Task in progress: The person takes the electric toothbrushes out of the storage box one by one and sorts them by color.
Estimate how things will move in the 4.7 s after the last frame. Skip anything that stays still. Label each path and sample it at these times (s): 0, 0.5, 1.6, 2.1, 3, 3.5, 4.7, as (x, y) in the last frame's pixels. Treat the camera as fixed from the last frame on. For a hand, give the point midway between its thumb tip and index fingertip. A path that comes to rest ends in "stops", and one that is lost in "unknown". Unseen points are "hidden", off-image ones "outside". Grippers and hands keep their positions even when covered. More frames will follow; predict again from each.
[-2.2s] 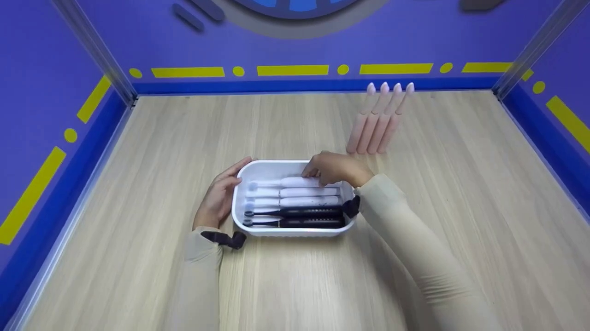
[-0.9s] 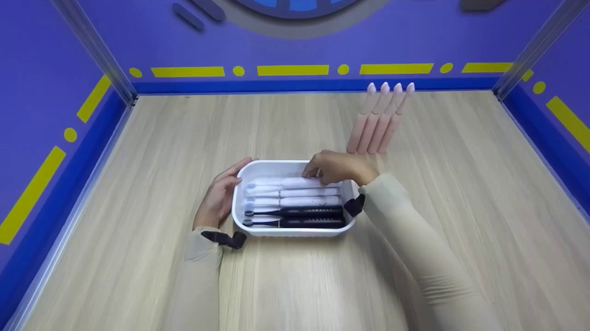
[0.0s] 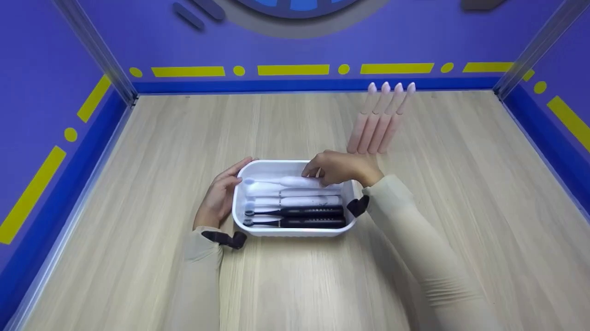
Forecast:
white electric toothbrush: (292, 182) (291, 183) (295, 171) (297, 159) (317, 129) (336, 119) (360, 129)
right hand: (317, 184) (316, 186) (321, 180) (323, 171) (334, 150) (346, 140) (363, 145)

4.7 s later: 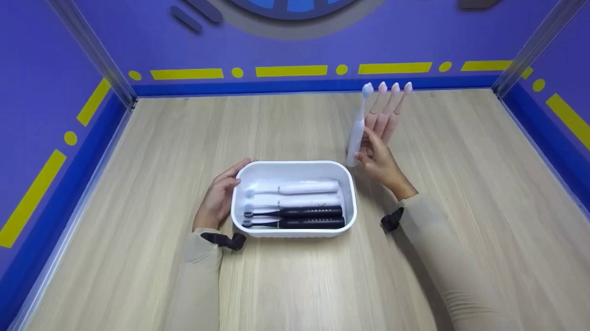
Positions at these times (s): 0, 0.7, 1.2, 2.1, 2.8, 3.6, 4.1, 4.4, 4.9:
right hand: (361, 145) (359, 150) (359, 151) (358, 152) (361, 149) (370, 136) (377, 132) (380, 128) (369, 132)

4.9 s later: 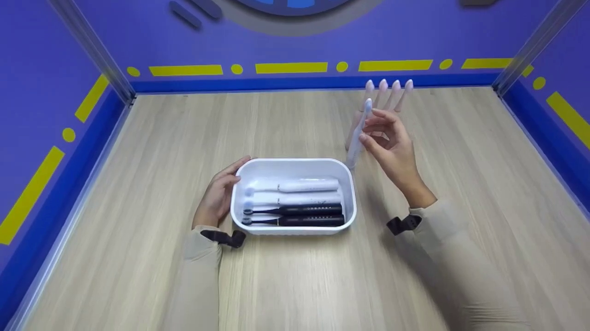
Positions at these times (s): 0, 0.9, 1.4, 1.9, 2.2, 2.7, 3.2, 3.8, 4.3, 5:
right hand: (370, 129) (330, 145) (317, 158) (308, 168) (303, 172) (301, 177) (303, 183) (309, 190) stops

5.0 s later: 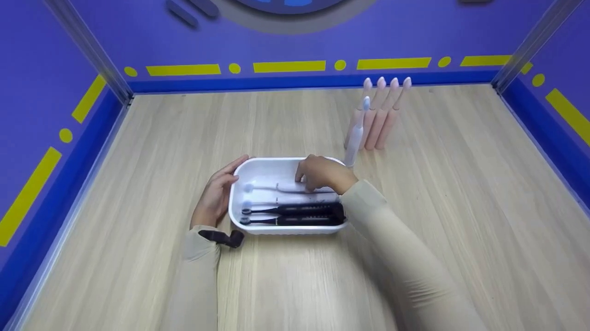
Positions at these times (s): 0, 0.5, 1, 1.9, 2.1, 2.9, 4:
white electric toothbrush with silver ring: (291, 187) (290, 187) (291, 186) (290, 185) (290, 185) (290, 184) (293, 171)

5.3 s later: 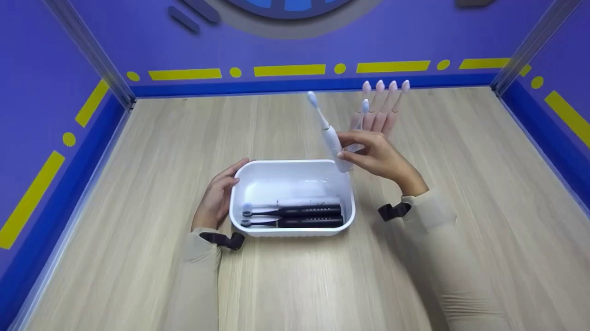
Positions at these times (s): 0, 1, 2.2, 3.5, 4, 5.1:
white electric toothbrush with silver ring: (331, 137) (370, 126) (373, 131) (368, 137) stops
right hand: (340, 153) (371, 141) (374, 144) stops

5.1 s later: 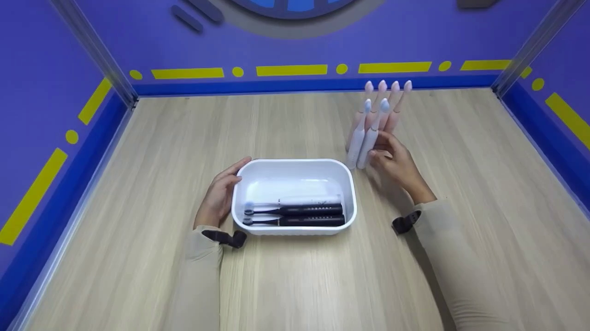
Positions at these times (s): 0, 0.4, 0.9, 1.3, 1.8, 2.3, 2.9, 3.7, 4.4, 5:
right hand: (375, 147) (379, 141) (384, 137) (390, 135) (379, 139) (358, 144) (339, 150) (313, 166) (308, 189) (304, 194)

